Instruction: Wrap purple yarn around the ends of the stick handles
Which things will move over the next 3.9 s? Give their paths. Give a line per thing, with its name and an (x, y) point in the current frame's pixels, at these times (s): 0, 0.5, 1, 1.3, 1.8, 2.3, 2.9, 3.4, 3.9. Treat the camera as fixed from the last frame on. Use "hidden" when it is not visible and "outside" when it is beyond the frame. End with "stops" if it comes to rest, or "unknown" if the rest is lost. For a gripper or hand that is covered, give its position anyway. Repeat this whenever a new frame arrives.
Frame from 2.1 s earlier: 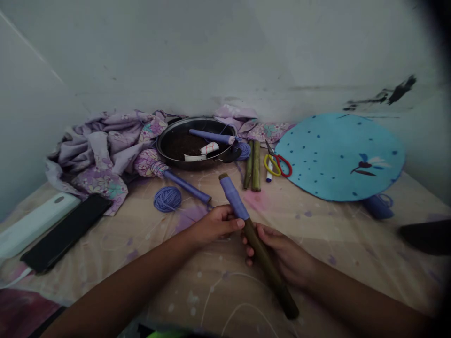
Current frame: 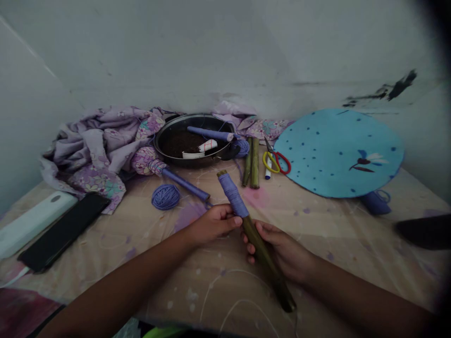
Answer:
wooden stick partly wrapped in purple yarn: (255, 239) (264, 249) (259, 245) (258, 248) (254, 248) (253, 246) (253, 244) (253, 245) (251, 247)

